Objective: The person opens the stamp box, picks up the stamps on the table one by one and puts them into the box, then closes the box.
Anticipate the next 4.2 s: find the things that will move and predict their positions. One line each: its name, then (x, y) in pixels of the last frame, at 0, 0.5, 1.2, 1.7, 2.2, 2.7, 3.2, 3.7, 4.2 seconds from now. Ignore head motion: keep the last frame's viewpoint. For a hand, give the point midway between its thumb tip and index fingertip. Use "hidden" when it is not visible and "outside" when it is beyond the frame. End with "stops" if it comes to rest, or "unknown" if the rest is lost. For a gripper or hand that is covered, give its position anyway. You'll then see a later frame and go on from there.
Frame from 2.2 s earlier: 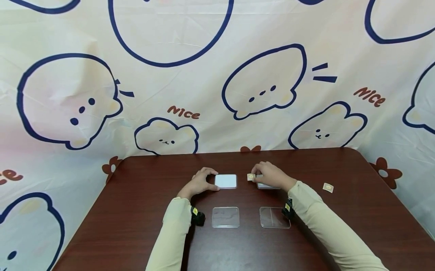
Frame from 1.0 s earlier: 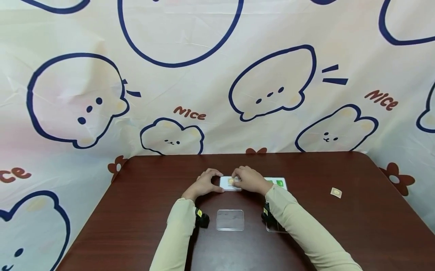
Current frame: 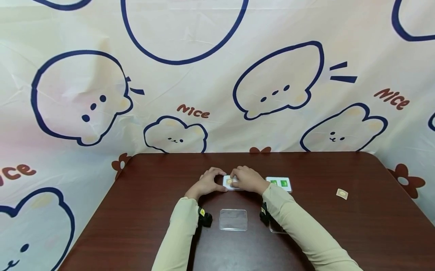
right hand: (226, 182) (237, 177) (273, 173) (298, 173) (321, 178) (334, 189) (336, 193) stops

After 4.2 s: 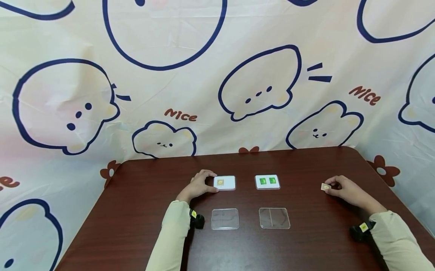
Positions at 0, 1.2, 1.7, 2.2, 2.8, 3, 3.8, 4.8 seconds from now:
yellow stamp: (326, 187) (285, 173) (261, 176) (248, 179) (235, 179) (231, 178) (230, 182) (230, 182)
right hand: (321, 188) (281, 173) (258, 176) (243, 179) (230, 179) (226, 179) (224, 182) (228, 181)

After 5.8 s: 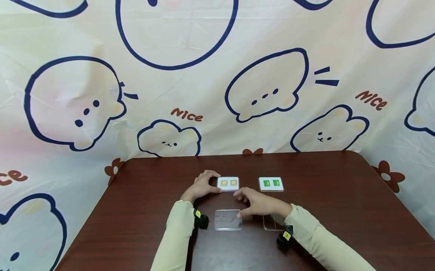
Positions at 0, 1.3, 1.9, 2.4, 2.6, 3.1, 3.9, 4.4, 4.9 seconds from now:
clear plastic lid: (228, 220) (230, 218) (230, 197) (229, 185) stops
right hand: (231, 206) (233, 216) (232, 196) (231, 184) stops

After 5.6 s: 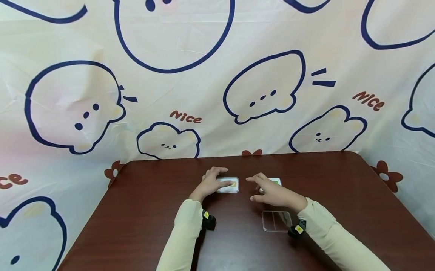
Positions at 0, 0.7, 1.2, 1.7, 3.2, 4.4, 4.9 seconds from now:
clear plastic lid: (277, 221) (277, 221) (277, 221) (277, 220) (276, 189) (270, 184) (270, 184)
left hand: (227, 177) (247, 177) (257, 180) (258, 182) stops
right hand: (244, 188) (270, 211) (277, 217) (278, 221) (279, 189) (272, 184) (272, 184)

